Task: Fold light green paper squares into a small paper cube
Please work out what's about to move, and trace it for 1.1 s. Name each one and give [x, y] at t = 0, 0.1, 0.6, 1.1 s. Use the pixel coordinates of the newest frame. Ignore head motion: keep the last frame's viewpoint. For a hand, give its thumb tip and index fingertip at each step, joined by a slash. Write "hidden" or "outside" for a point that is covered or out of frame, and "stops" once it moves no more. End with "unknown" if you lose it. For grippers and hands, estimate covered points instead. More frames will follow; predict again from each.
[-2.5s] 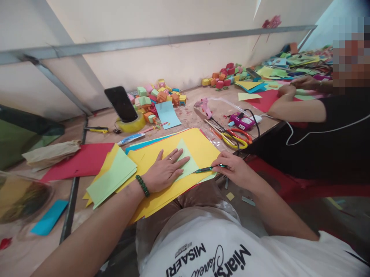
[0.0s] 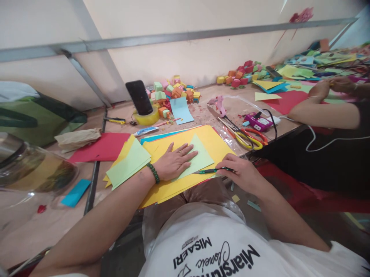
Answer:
green pen: [213, 171] [208, 172] [197, 179] [219, 143]
left hand: [190, 162]/[197, 152] [190, 162]/[197, 152] [191, 163]/[197, 153] [195, 169]/[188, 149]
right hand: [216, 170]/[214, 171] [212, 171]/[212, 172] [201, 177]/[202, 177] [231, 149]/[226, 146]

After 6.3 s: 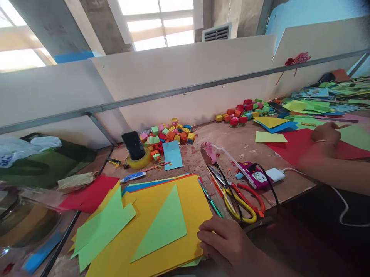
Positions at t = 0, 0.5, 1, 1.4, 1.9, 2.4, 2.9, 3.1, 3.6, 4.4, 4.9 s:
light green paper square: [165, 227] [165, 227] [165, 227] [167, 217] [151, 207] [148, 211] [152, 217] [158, 227] [162, 211] [132, 224] [133, 227]
right hand: [203, 241]/[197, 239] [192, 241]/[185, 225] [189, 235]/[188, 232] [183, 238]/[177, 231] [166, 196]/[175, 174] unknown

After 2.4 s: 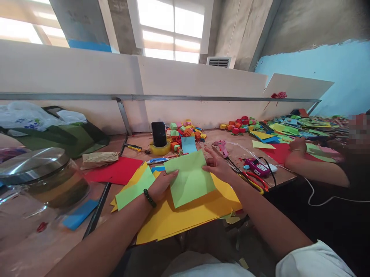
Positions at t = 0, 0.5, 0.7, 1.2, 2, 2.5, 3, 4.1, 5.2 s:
light green paper square: [190, 178] [190, 184] [196, 192] [194, 183] [179, 185] [178, 189] [179, 191] [180, 192] [183, 180]
left hand: [181, 171]/[182, 170] [185, 176]/[181, 165] [192, 208]/[193, 187] [183, 184]/[178, 191] [180, 173]/[181, 177] [177, 172]/[176, 176] [178, 173]/[177, 180] [179, 174]/[178, 181] [183, 199]/[180, 203]

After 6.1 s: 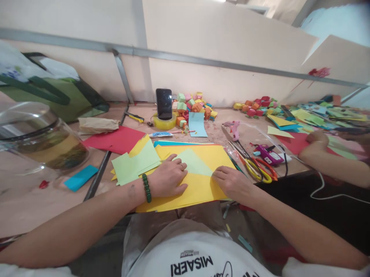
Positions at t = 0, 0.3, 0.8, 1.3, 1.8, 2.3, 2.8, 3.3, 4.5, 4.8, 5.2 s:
light green paper square: [194, 163] [190, 163] [189, 163] [189, 164] [192, 164] [195, 161] [199, 165] [203, 166] [205, 166] [207, 166] [208, 167]
left hand: [187, 185]/[181, 180] [177, 183]/[171, 178] [168, 182]/[162, 177] [165, 181]/[161, 177] [179, 171]/[177, 153] [184, 171]/[188, 169] [178, 176]/[191, 173] [186, 165]/[180, 169] [194, 159]/[178, 163] [192, 157]/[182, 162] [191, 157]/[183, 164]
right hand: [215, 181]/[216, 184] [215, 180]/[215, 184] [212, 177]/[209, 181] [223, 182]/[222, 184] [229, 183]/[223, 185] [207, 163]/[203, 143] [218, 177]/[217, 181] [215, 174]/[217, 177] [218, 159]/[222, 153] [223, 159]/[226, 150] [227, 159]/[231, 150]

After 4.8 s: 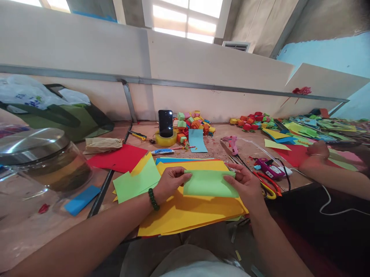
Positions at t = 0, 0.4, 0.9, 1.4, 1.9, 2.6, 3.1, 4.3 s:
light green paper square: [210, 183] [211, 185] [211, 184] [214, 185] [214, 186] [213, 184] [213, 186] [200, 190]
left hand: [195, 174]/[185, 179] [194, 174]/[186, 182] [194, 174]/[187, 183] [193, 175]/[189, 176] [194, 174]/[187, 179] [195, 174]/[188, 180] [193, 175]/[188, 180] [181, 187]/[192, 188]
right hand: [224, 176]/[227, 166] [228, 176]/[231, 166] [228, 174]/[235, 167] [232, 177]/[239, 169] [233, 175]/[239, 169] [233, 174]/[241, 168] [234, 176]/[241, 168] [212, 182]/[206, 185]

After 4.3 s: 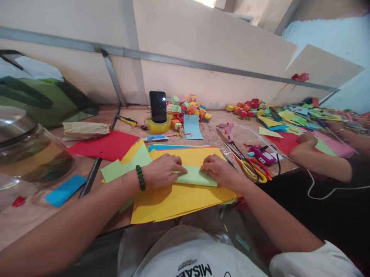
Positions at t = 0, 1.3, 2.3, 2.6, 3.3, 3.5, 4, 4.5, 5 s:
light green paper square: [195, 176] [199, 178] [192, 175] [193, 176] [189, 177] [191, 175] [184, 169] [189, 173] [192, 181]
left hand: [175, 174]/[187, 175] [182, 198]/[188, 190] [173, 204]/[171, 196] [170, 205]/[170, 197] [173, 184]/[171, 175] [178, 176]/[176, 153] [178, 168]/[174, 174] [178, 167]/[185, 158] [167, 171]/[185, 170]

